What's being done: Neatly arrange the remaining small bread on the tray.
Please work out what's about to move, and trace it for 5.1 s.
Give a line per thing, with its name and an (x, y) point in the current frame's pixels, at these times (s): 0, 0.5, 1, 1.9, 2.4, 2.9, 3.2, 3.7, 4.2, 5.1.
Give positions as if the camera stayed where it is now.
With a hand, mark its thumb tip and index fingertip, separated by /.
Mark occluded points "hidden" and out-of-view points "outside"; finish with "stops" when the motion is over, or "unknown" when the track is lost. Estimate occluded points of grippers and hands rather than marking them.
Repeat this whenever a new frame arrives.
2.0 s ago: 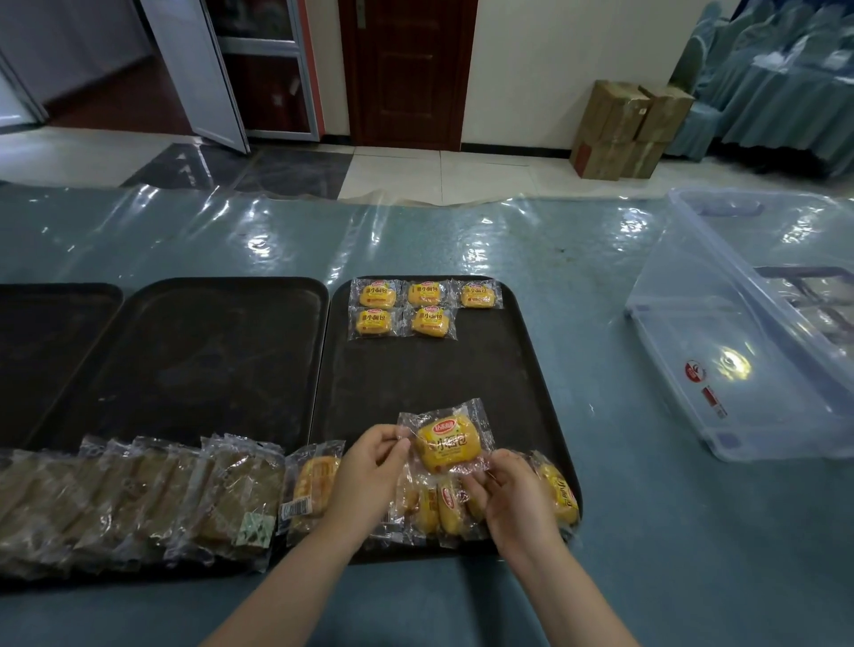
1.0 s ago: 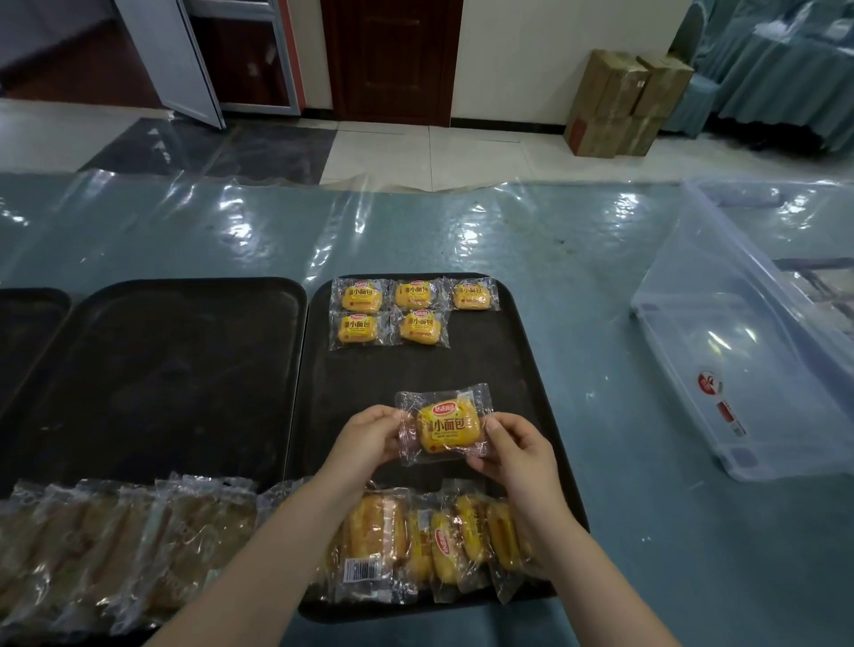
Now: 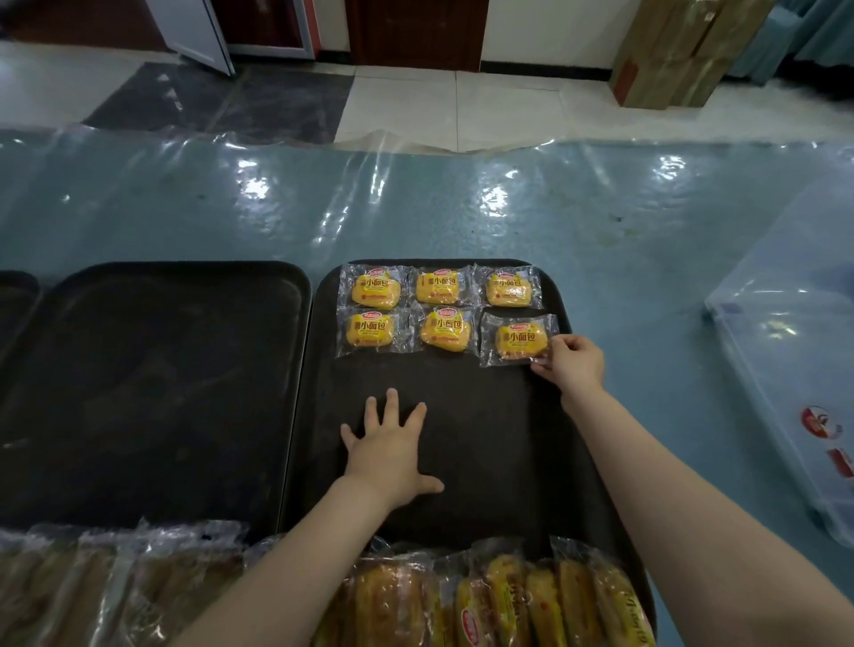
wrapped small yellow bread: (391, 607) (391, 607) (391, 607) (391, 607) (391, 607) (389, 609) (401, 609) (433, 579) (413, 517) (378, 390)
left hand: (440, 482)/(422, 397) (439, 481)/(420, 399) (440, 481)/(420, 399) (388, 531)/(397, 509) (365, 580)/(359, 532) (370, 595)/(361, 568) (369, 591)/(367, 576) (380, 592)/(386, 564) (359, 527)/(370, 510) (357, 434)/(355, 378)
right hand: (557, 341)/(549, 342) (556, 340)/(557, 337) (545, 342)/(564, 330) (487, 545)/(483, 501) outside/(422, 593) outside/(414, 596) outside/(416, 621) (484, 614)/(452, 611) (458, 537)/(427, 550) (408, 391)/(395, 400)

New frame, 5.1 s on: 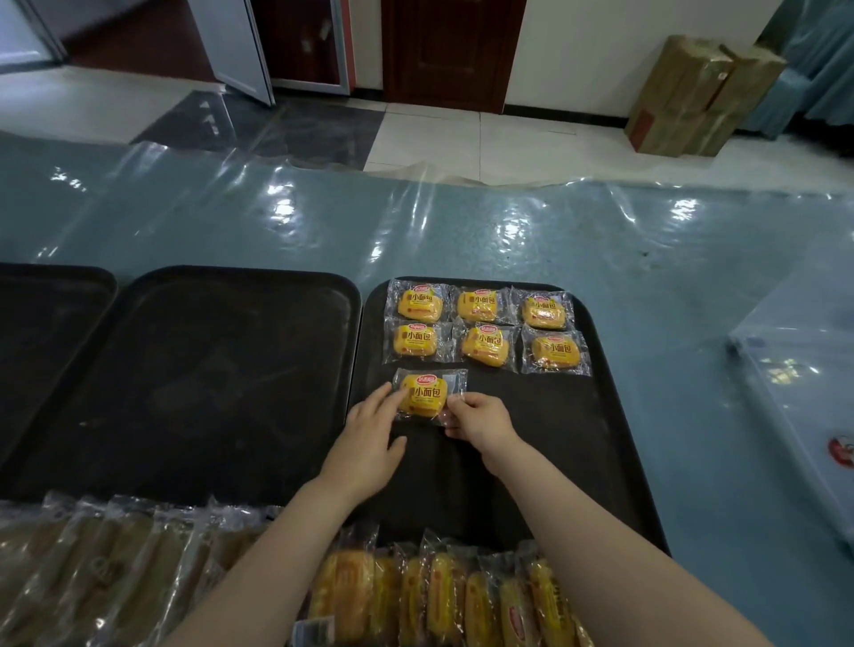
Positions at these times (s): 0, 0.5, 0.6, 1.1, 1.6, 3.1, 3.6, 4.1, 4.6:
wrapped small yellow bread: (661, 619) (661, 619) (661, 619) (661, 619) (661, 619) (629, 610) (510, 592) (516, 572) (513, 537)
left hand: (406, 434)/(406, 382) (416, 444)/(412, 391) (415, 444)/(411, 390) (431, 453)/(421, 398) (461, 539)/(466, 489) (506, 623)/(524, 578) (485, 564)/(508, 563) (476, 577)/(485, 542) (465, 538)/(475, 513)
right hand: (452, 398)/(440, 405) (441, 386)/(458, 389) (441, 385)/(462, 385) (464, 424)/(478, 413) (521, 524)/(522, 498) (637, 583)/(621, 548) (527, 646)/(492, 589) (543, 596)/(548, 534) (540, 560)/(536, 550)

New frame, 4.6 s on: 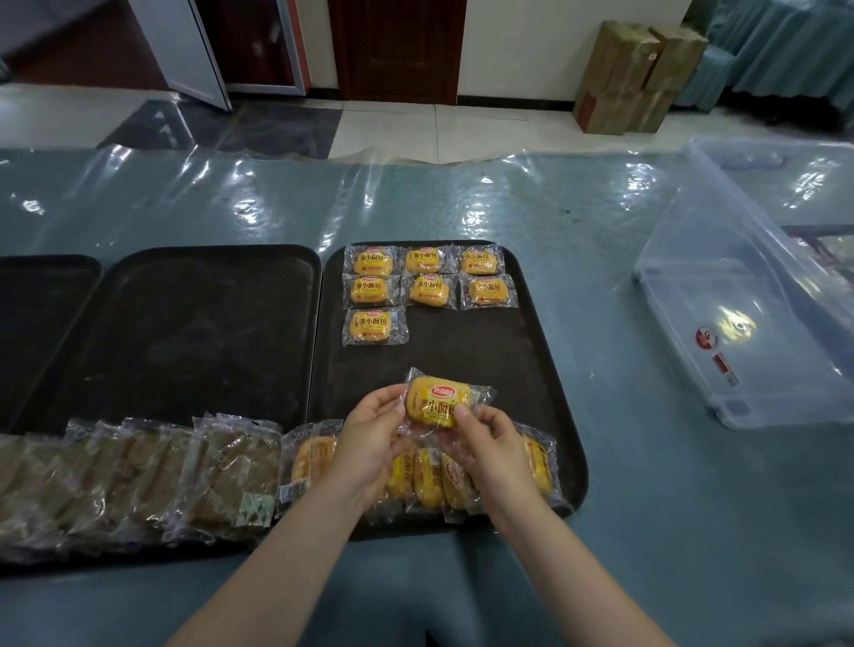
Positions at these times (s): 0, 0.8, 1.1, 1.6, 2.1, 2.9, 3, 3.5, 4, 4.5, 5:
wrapped small yellow bread: (439, 402) (425, 347) (421, 339) (445, 319) (433, 319) stops
wrapped small yellow bread: (536, 464) (536, 464) (536, 464) (536, 464) (536, 464) (536, 464) (536, 464) (530, 454) (527, 454) (492, 425) (443, 440)
left hand: (405, 407)/(412, 391) (393, 354)/(397, 354) (389, 351)/(402, 353) (380, 347)/(385, 355) (390, 371)/(393, 358) (405, 396)/(409, 380) (405, 405)/(412, 389) (419, 440)/(427, 418) (425, 449)/(436, 428) (438, 436)/(441, 414) (427, 420)/(437, 415)
right hand: (457, 410)/(459, 412) (451, 361)/(444, 359) (450, 348)/(444, 348) (471, 326)/(469, 324) (457, 318)/(464, 316) (494, 384)/(494, 362) (503, 402)/(507, 376) (511, 451)/(543, 433) (518, 454)/(533, 431) (482, 437)/(490, 398) (445, 462)/(428, 418)

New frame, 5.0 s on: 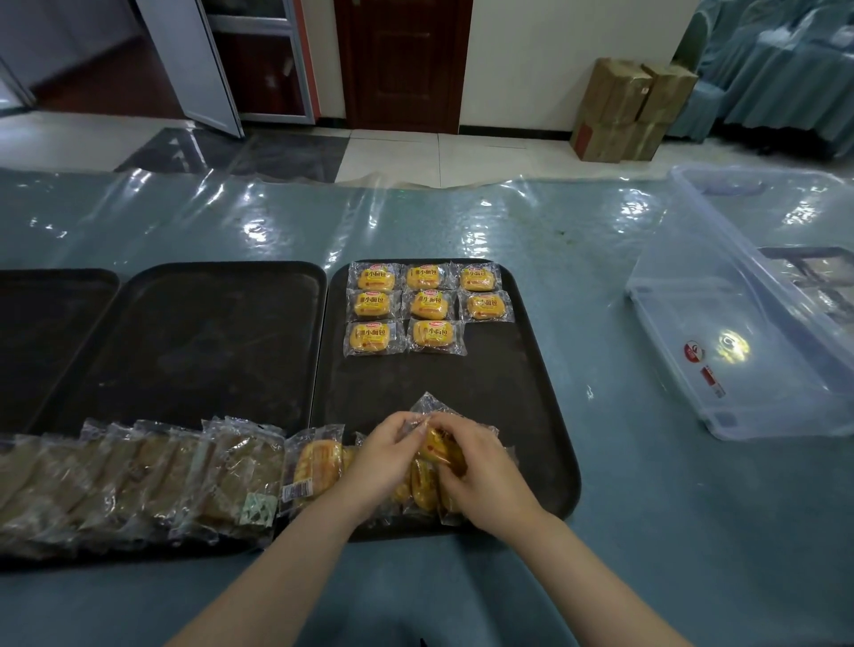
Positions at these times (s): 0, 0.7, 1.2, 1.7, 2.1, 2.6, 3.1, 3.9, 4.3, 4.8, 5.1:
wrapped small yellow bread: (439, 442) (433, 408) (441, 385) (495, 356) (497, 342) stops
wrapped small yellow bread: (503, 476) (503, 476) (503, 476) (503, 476) (503, 476) (503, 476) (503, 476) (503, 476) (501, 467) (501, 467) (487, 447)
left hand: (424, 423)/(434, 419) (409, 408)/(414, 396) (417, 382)/(421, 372) (408, 398)/(408, 368) (415, 404)/(407, 377) (418, 406)/(408, 378) (411, 398)/(408, 380) (408, 429)/(421, 421) (413, 445)/(427, 440) (419, 459)/(430, 438) (422, 454)/(432, 437)
right hand: (441, 463)/(425, 420) (472, 414)/(475, 401) (476, 384)/(463, 383) (523, 351)/(514, 353) (523, 335)/(518, 336) (517, 334)/(526, 328) (515, 342)/(523, 326) (493, 437)/(498, 415) (483, 465)/(510, 443) (489, 476)/(512, 449) (476, 460)/(493, 424)

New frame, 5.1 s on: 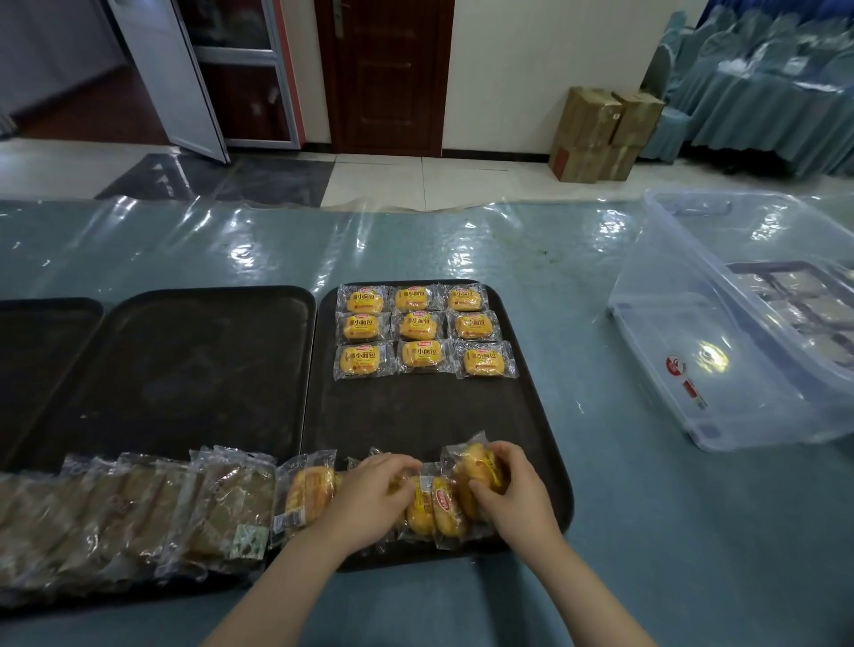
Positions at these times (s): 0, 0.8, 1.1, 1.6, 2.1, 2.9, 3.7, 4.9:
wrapped small yellow bread: (480, 468) (431, 456) (424, 448) (398, 428) (369, 400) stops
left hand: (416, 477)/(425, 460) (407, 451)/(403, 453) (387, 444)/(388, 448) (358, 426)/(362, 430) (330, 398)/(334, 399) (330, 416)/(334, 402) (346, 425)/(357, 413) (391, 471)/(407, 468)
right hand: (470, 482)/(485, 445) (421, 487)/(425, 432) (450, 449)/(462, 422) (439, 434)/(433, 440) (407, 402)/(399, 406) (397, 397)/(392, 399) (418, 398)/(415, 393) (448, 494)/(477, 463)

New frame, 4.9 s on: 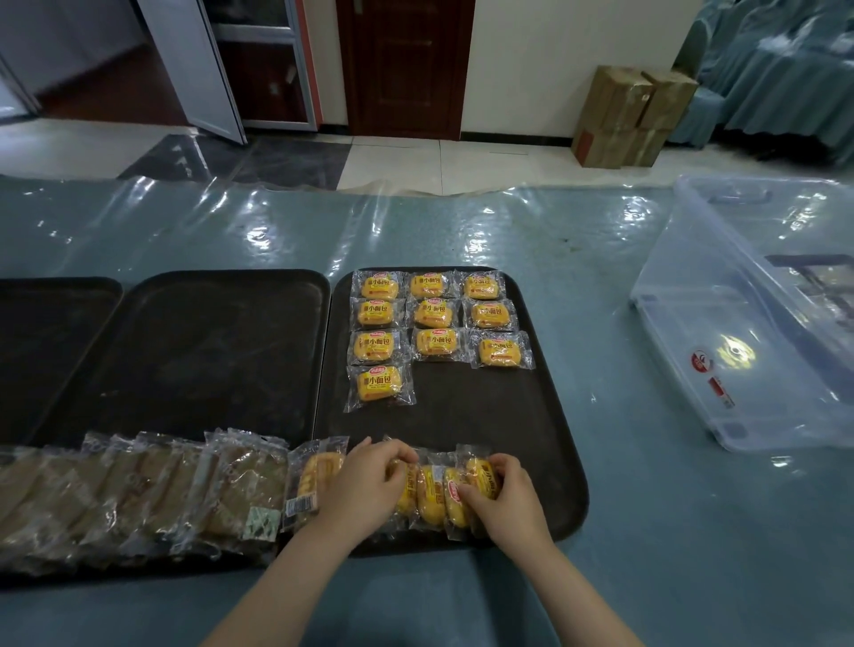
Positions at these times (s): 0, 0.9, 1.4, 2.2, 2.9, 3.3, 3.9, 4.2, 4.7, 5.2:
wrapped small yellow bread: (480, 478) (442, 459) (439, 436) (441, 388) (444, 376) stops
wrapped small yellow bread: (456, 498) (456, 498) (456, 498) (456, 498) (456, 498) (456, 498) (456, 498) (456, 498) (460, 493) (465, 471)
left hand: (404, 460)/(420, 458) (419, 454)/(425, 450) (407, 436)/(413, 426) (403, 392)/(407, 391) (393, 400)/(396, 384) (396, 404)/(401, 386) (397, 419)/(405, 399) (401, 442)/(413, 425) (423, 480)/(429, 449) (468, 509)/(455, 455)
right hand: (461, 485)/(491, 455) (439, 484)/(434, 438) (456, 444)/(479, 408) (474, 393)/(465, 398) (474, 376)/(468, 382) (473, 372)/(467, 375) (478, 398)/(478, 386) (465, 449)/(468, 431) (440, 491)/(468, 464) (468, 454)/(488, 454)

